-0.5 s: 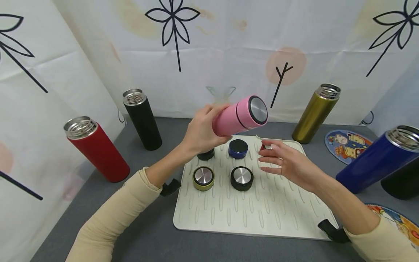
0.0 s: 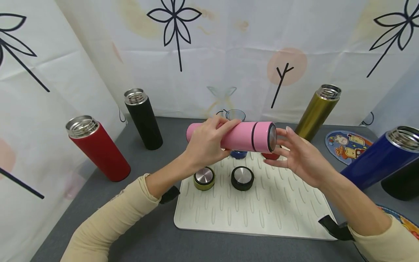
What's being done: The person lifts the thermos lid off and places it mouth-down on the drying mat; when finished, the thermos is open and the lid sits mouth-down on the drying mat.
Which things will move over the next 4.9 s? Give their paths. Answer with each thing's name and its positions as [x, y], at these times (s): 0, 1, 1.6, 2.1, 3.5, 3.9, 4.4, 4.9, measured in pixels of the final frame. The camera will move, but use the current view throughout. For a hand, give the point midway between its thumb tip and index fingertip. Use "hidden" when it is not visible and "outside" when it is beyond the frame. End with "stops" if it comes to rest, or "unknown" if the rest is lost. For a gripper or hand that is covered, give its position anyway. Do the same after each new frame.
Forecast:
pink thermos body: [221, 135] [221, 145] [220, 147] [218, 145] [216, 147] [216, 147] [216, 146] [211, 136]
pink thermos lid with steel top: [264, 138] [267, 150] [265, 151] [264, 152] [263, 156] [265, 154] [268, 150] [273, 155]
left hand: [235, 135] [234, 145] [234, 148] [231, 145] [230, 148] [229, 148] [226, 147] [217, 134]
right hand: [276, 130] [267, 147] [266, 153] [267, 143] [263, 144] [262, 147] [266, 150] [273, 151]

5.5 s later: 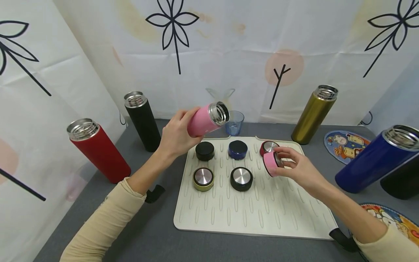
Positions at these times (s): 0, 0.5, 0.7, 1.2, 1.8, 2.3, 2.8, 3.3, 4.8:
pink thermos body: [204, 121] [195, 114] [190, 111] [187, 110] [184, 113] stops
pink thermos lid with steel top: [272, 163] [274, 171] [274, 173] [275, 176] stops
left hand: [200, 122] [192, 116] [189, 113] [186, 111] [183, 109] [180, 107] stops
right hand: [272, 159] [271, 168] [270, 170] [270, 175] [270, 176] stops

